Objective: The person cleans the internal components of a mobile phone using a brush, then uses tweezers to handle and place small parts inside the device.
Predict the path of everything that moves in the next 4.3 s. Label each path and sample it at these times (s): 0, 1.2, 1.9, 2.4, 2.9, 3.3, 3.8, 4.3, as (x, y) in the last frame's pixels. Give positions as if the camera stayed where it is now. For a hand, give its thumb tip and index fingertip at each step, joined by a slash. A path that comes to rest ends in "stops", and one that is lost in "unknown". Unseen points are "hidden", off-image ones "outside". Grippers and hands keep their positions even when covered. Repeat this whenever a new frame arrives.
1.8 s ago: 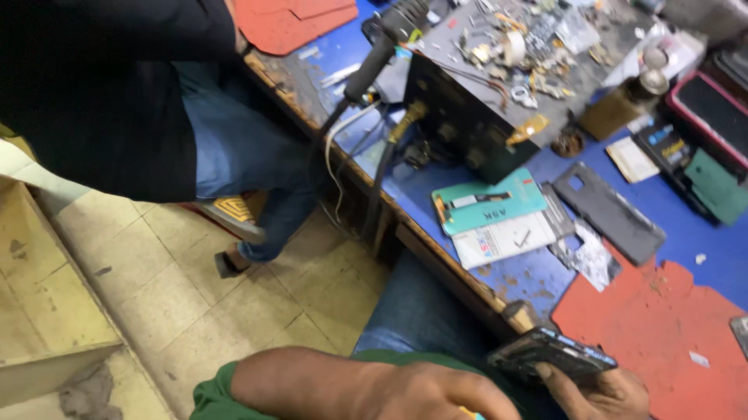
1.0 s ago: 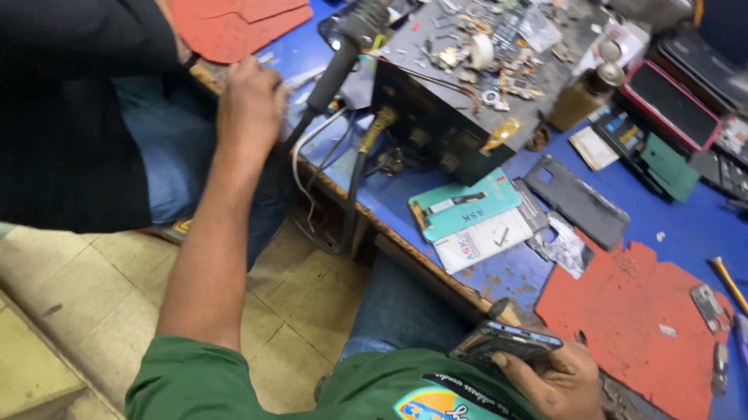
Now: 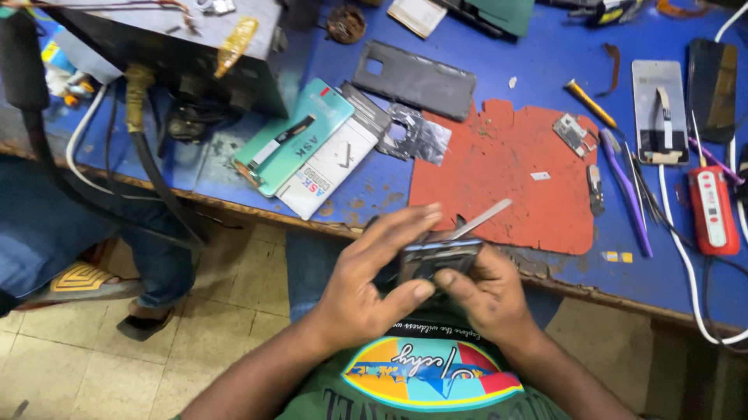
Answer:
dark blue opened smartphone: (439, 259) (426, 296) (413, 316) (417, 315) (419, 319) (417, 320) (420, 319) (424, 317)
long metal tweezers: (463, 230) (544, 281) (512, 326) (511, 349) (515, 340) (519, 333) (518, 326) (524, 317)
left hand: (419, 286)/(426, 226) (435, 307)/(442, 283) (420, 327)/(428, 300) (427, 320)/(431, 299) (425, 329)/(436, 302) (427, 334)/(439, 305) (428, 331)/(442, 306) (435, 330)/(446, 302)
right hand: (444, 276)/(437, 247) (528, 302)/(543, 279) (471, 323)/(485, 314) (461, 337)/(480, 321) (460, 333)/(478, 316) (468, 342)/(481, 319) (476, 336)/(487, 317) (493, 330)/(500, 314)

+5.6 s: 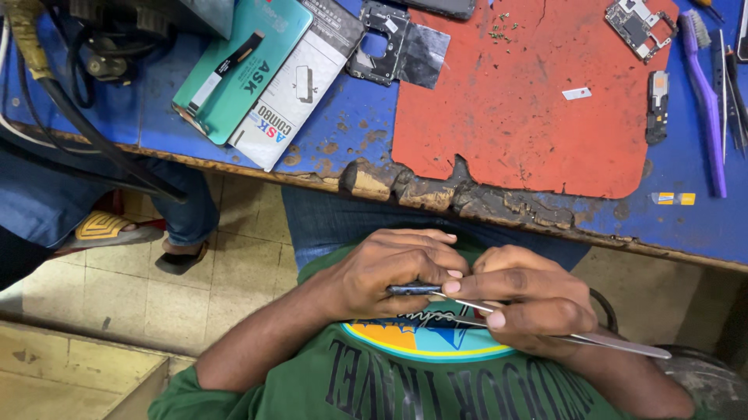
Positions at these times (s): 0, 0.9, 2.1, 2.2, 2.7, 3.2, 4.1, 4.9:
long metal tweezers: (554, 334) (562, 351) (574, 310) (575, 320) (567, 334) (566, 327) (562, 294) (572, 334)
right hand: (477, 312)/(501, 304) (482, 322)/(502, 306) (501, 307)/(523, 290) (496, 314)/(518, 296) (478, 315)/(509, 304) (493, 311)/(510, 303) (504, 305)/(516, 288) (485, 320)/(511, 300)

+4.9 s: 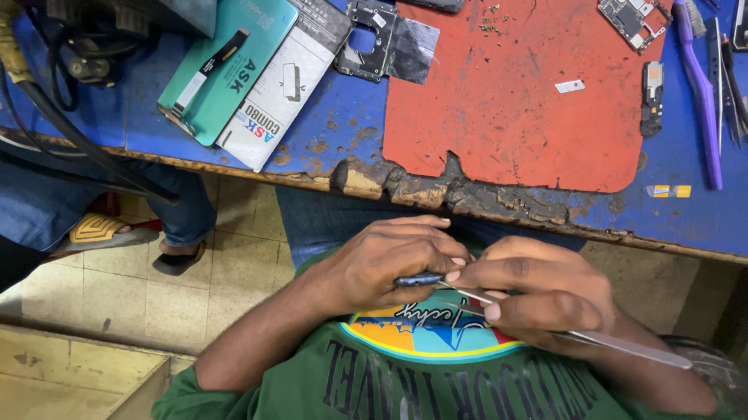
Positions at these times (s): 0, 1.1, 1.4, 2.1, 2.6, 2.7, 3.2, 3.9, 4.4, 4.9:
dark blue opened smartphone: (422, 279) (425, 271) (423, 276) (425, 277) (444, 320) (459, 367) (394, 285) (375, 261) (401, 267) (417, 276)
long metal tweezers: (566, 331) (569, 332) (560, 309) (542, 256) (691, 257) (708, 258) (676, 239) (630, 223) (556, 284) (529, 310)
left hand: (436, 296)/(447, 269) (436, 285)/(449, 258) (436, 287)/(444, 263) (432, 289)/(441, 264) (460, 343)/(483, 305) (463, 372)/(501, 347) (415, 375)/(470, 321) (389, 294)/(386, 215) (408, 278)/(387, 270) (432, 288)/(413, 263)
right hand: (479, 318)/(504, 298) (487, 314)/(507, 294) (481, 310)/(499, 287) (509, 278)/(516, 256) (657, 266)/(676, 243) (670, 260)/(692, 244) (653, 237)/(674, 221) (584, 228)/(602, 226) (504, 291)/(524, 277) (464, 304)/(482, 287)

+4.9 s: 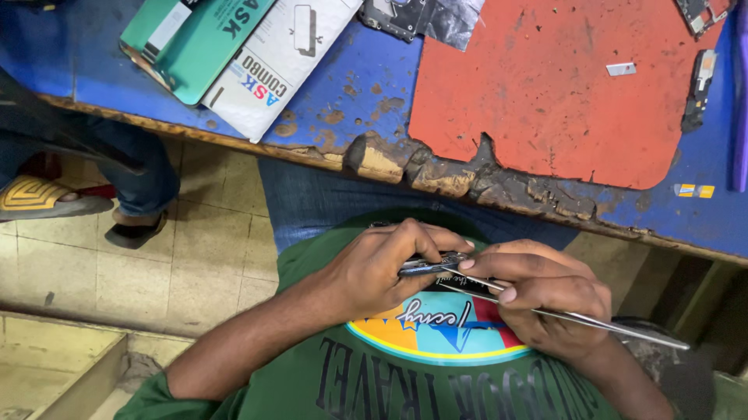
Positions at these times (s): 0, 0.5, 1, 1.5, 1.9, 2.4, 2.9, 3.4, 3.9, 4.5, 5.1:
dark blue opened smartphone: (430, 265) (432, 264) (424, 267) (427, 266) (428, 269) (432, 270) (436, 271) (432, 271) (434, 270) (431, 272) (455, 284)
long metal tweezers: (566, 314) (552, 327) (549, 300) (553, 287) (558, 327) (551, 336) (574, 336) (565, 297) (570, 292) (571, 328) (670, 270)
left hand: (444, 278)/(428, 251) (446, 274)/(431, 249) (444, 279)/(427, 250) (448, 280)/(429, 253) (450, 283)/(432, 254) (455, 279)/(432, 255) (459, 281)/(436, 256) (453, 283)/(432, 257) (453, 281)/(431, 256) (459, 281)/(434, 259) (474, 309)/(451, 284)
right hand: (487, 300)/(514, 285) (470, 302)/(498, 284) (476, 291)/(497, 278) (494, 285)/(514, 273) (479, 311)/(498, 290) (482, 315)/(503, 302) (492, 318)/(517, 294) (494, 299)/(516, 284) (512, 294)/(524, 281) (488, 315)/(510, 297) (632, 284)/(653, 255)

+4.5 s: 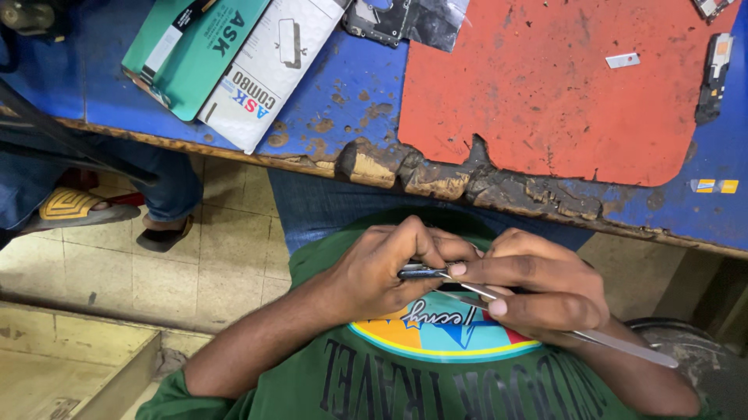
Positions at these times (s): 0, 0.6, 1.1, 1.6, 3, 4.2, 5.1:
dark blue opened smartphone: (425, 272) (444, 283) (464, 338) (425, 269) stops
long metal tweezers: (561, 327) (668, 265) (700, 260) (592, 281) (535, 278) (539, 318) (540, 307)
left hand: (454, 280)/(427, 259) (465, 308)/(438, 284) outside/(487, 419) (441, 287)/(425, 255) (438, 277)/(416, 253) (442, 280)/(424, 254) (440, 276)/(416, 252)
right hand: (480, 314)/(498, 296) (628, 281)/(651, 250) (668, 256)/(706, 225) (538, 293)/(545, 270) (479, 281)/(497, 266) (469, 315)/(477, 291) (474, 299)/(490, 283)

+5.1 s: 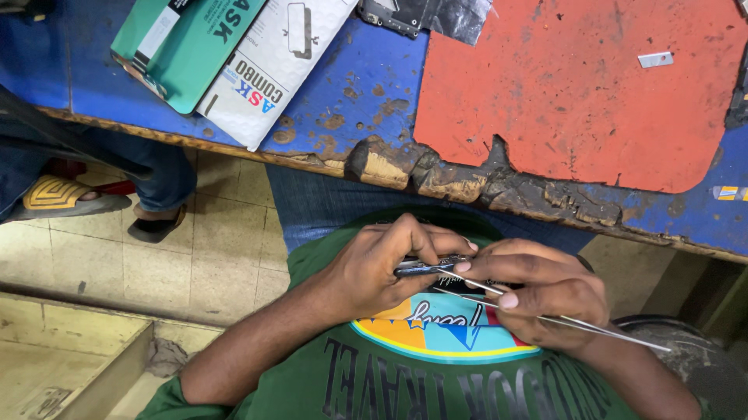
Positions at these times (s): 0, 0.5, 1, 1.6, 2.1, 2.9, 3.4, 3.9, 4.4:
long metal tweezers: (554, 316) (556, 312) (549, 271) (555, 325) (536, 317) (556, 289) (566, 293) (559, 328) (557, 318)
right hand: (482, 303)/(503, 289) (479, 303)/(495, 288) (499, 278)/(514, 267) (481, 309)/(497, 292) (483, 307)/(492, 291) (491, 290)/(508, 279) (505, 293)/(523, 280) (478, 310)/(499, 290) (484, 308)/(504, 290)

